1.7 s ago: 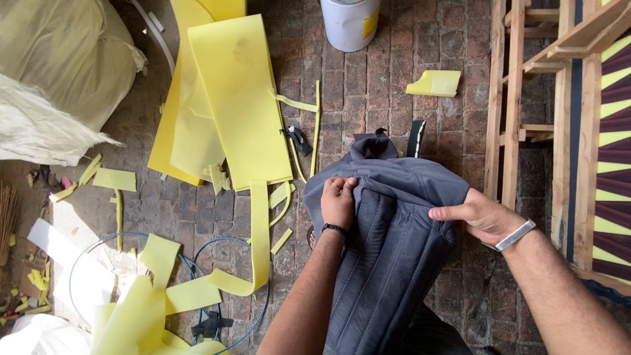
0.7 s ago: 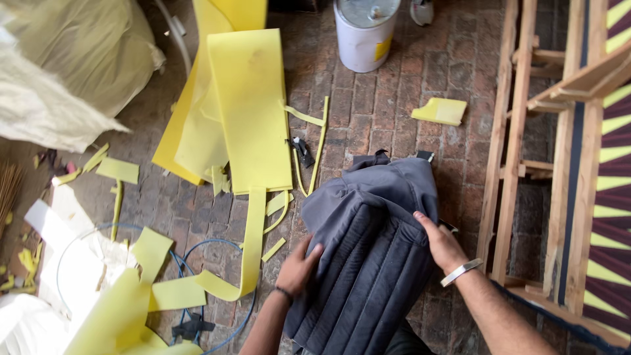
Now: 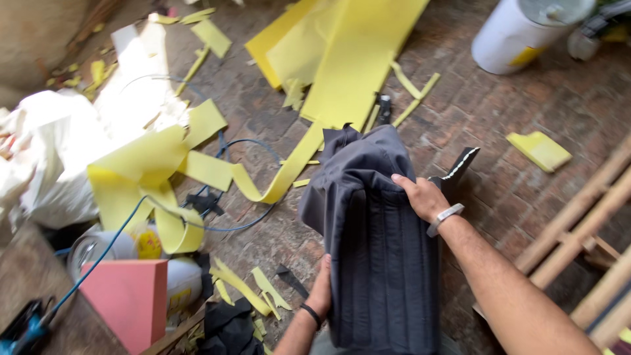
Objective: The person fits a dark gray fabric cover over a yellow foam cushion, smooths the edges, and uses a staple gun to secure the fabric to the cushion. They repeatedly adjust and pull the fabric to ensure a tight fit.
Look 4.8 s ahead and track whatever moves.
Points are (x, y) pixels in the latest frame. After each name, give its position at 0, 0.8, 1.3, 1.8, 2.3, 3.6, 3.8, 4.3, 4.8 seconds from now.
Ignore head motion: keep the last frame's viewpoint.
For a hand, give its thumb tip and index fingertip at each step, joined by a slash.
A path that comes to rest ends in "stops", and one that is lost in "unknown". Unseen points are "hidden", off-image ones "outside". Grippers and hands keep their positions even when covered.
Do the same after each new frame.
dark gray fabric cover: (377, 242) (330, 264) (319, 271) (326, 264) (322, 276) (330, 276) (330, 273) (333, 252) (330, 253)
wooden frame padded with yellow foam: (380, 251) (356, 254) (355, 256) (356, 255) (348, 261) (349, 254) stops
left hand: (325, 255)/(336, 253) (308, 320)/(315, 299) (260, 272)/(262, 271) (261, 277)/(265, 277) (377, 347)/(324, 339) outside/(345, 353) (293, 331)/(296, 326) (259, 261)/(272, 264) (268, 268)/(277, 272)
right hand: (395, 174)/(413, 190) (285, 219)/(293, 214) (274, 215)/(282, 216) (280, 219)/(292, 209) (299, 197)/(310, 191) (371, 249)/(361, 242) (284, 219)/(281, 202) (266, 226)/(278, 213) (285, 226)/(291, 215)

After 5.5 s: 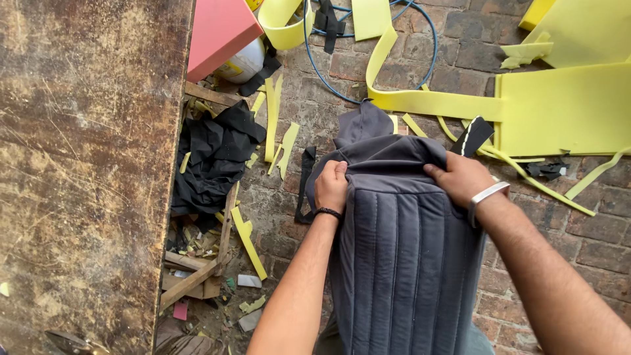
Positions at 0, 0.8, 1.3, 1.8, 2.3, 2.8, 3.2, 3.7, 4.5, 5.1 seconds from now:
dark gray fabric cover: (406, 247) (407, 261) (405, 236) (401, 258) (398, 258) (397, 261) (392, 261) (385, 263) (373, 186) (381, 194)
wooden frame padded with yellow foam: (406, 251) (408, 259) (411, 239) (408, 250) (401, 244) (398, 248) (396, 248) (389, 258) (386, 207) (386, 207)
left hand: (340, 164)/(338, 170) (351, 164)/(349, 173) (341, 175)/(338, 173) (331, 274)/(338, 270) (330, 266)/(332, 270) (326, 256)/(327, 259) (324, 280)/(319, 274) (375, 274)/(350, 235) (361, 267)/(345, 241) (330, 149)/(320, 150)
right hand: (425, 170)/(438, 166) (376, 237)/(391, 188) (328, 317)/(329, 282) (332, 328)/(325, 284) outside/(403, 319) outside/(444, 349) outside/(455, 331) (464, 343)/(470, 312) (410, 219)/(391, 192) (371, 131)/(369, 139)

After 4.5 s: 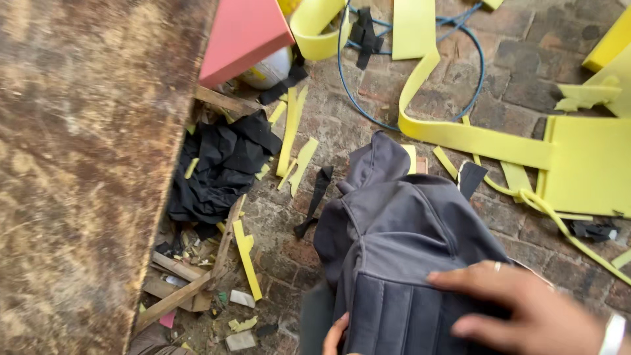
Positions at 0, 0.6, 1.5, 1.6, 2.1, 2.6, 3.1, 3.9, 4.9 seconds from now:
dark gray fabric cover: (409, 261) (408, 251) (409, 266) (408, 264) (441, 310) outside outside outside outside
wooden frame padded with yellow foam: (414, 271) (410, 261) (410, 261) (410, 261) (439, 306) (420, 337) (422, 340) (434, 320) (421, 327)
left hand: outside/(365, 322) (353, 186)/(342, 185) (372, 207)/(360, 196) (381, 198)/(369, 176) (460, 310)/(436, 287) (410, 295)/(374, 251) (401, 310)/(351, 244) outside outside
right hand: (461, 331)/(435, 281) (405, 177)/(400, 183) (425, 226)/(437, 229) (425, 227)/(437, 231) (438, 208)/(457, 187) (418, 331)/(441, 282) (409, 284)/(433, 266) outside outside

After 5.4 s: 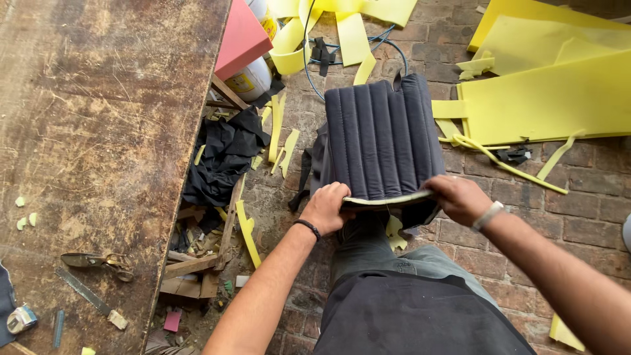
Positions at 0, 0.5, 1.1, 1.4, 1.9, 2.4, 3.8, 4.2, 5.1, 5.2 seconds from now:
dark gray fabric cover: (380, 143) (378, 145) (370, 153) (369, 146) (368, 141) (358, 144) (318, 137) (314, 131) stops
wooden frame padded with yellow foam: (380, 148) (381, 150) (376, 162) (381, 158) (385, 145) (382, 155) (314, 177) (304, 156) (319, 164) (311, 159)
blue pneumatic staple gun: hidden hidden hidden hidden hidden hidden outside outside outside (230, 4)
left hand: (348, 209)/(344, 195) (350, 211)/(340, 205) (339, 209)/(339, 212) (340, 211)/(339, 211) (320, 274)/(320, 269) (334, 155)/(328, 139) (319, 178)/(298, 167) (311, 178)/(298, 176) (316, 163)/(290, 159) (313, 157)/(286, 152)
right hand: (430, 192)/(422, 185) (419, 201)/(424, 196) (395, 206)/(405, 192) (335, 209)/(325, 168) (348, 211)/(330, 166) (343, 218)/(336, 171) (351, 184)/(338, 179) outside (241, 6)/outside (262, 17)/(262, 13)

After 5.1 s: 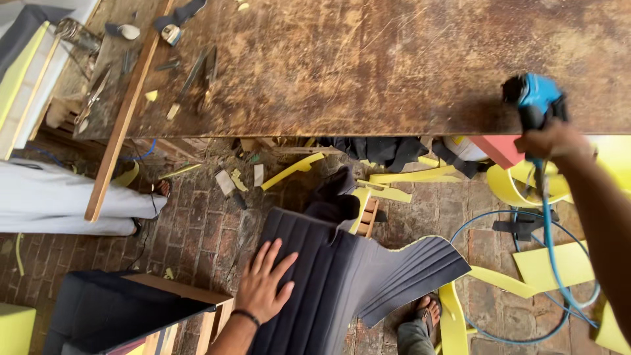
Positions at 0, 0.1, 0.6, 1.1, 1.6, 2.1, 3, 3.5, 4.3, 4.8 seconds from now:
dark gray fabric cover: (330, 281) (323, 280) (281, 306) (287, 303) (289, 309) (283, 316) (300, 297) (305, 293) (295, 306) (298, 303)
wooden frame padded with yellow foam: (335, 256) (329, 255) (279, 311) (282, 313) (283, 323) (278, 326) (293, 304) (299, 298) (289, 315) (293, 313)
blue pneumatic staple gun: (535, 104) (498, 145) (275, 326) outside outside outside outside outside outside outside
left hand: (290, 281)/(293, 251) (290, 280)/(293, 250) (268, 327)/(271, 292) (256, 341)/(280, 329) (247, 327)/(282, 328) (231, 318)/(281, 329) outside outside outside outside
right hand: (516, 149)/(533, 145) (491, 186)/(504, 181) (277, 353)/(303, 342) outside outside outside outside outside outside outside

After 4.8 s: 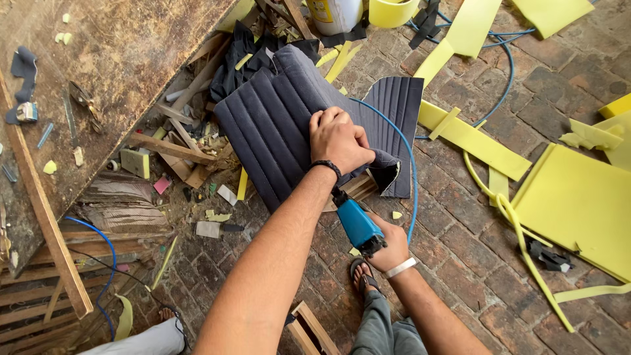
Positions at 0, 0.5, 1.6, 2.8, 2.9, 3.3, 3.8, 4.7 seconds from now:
dark gray fabric cover: (296, 128) (293, 128) (289, 96) (312, 183) (341, 209) (349, 225) (358, 237) (376, 239)
wooden frame padded with yellow foam: (301, 143) (295, 139) (284, 85) (309, 160) (331, 178) (337, 176) (345, 194) (341, 198)
blue pneumatic staple gun: (359, 224) (459, 224) outside hidden hidden hidden hidden hidden
left hand: (368, 157)/(363, 154) (359, 140)/(375, 122) (263, 63)/(257, 69) (315, 177)/(301, 174) (306, 206)/(290, 202) (339, 270)/(321, 258) (352, 262)/(334, 240) (370, 244)/(363, 244)
right hand: (361, 240)/(363, 217) (467, 243)/(473, 218) outside (338, 176)/(343, 170) (349, 194)/(348, 184) (362, 200)/(377, 203) (389, 225)/(385, 214) (387, 230)/(386, 202)

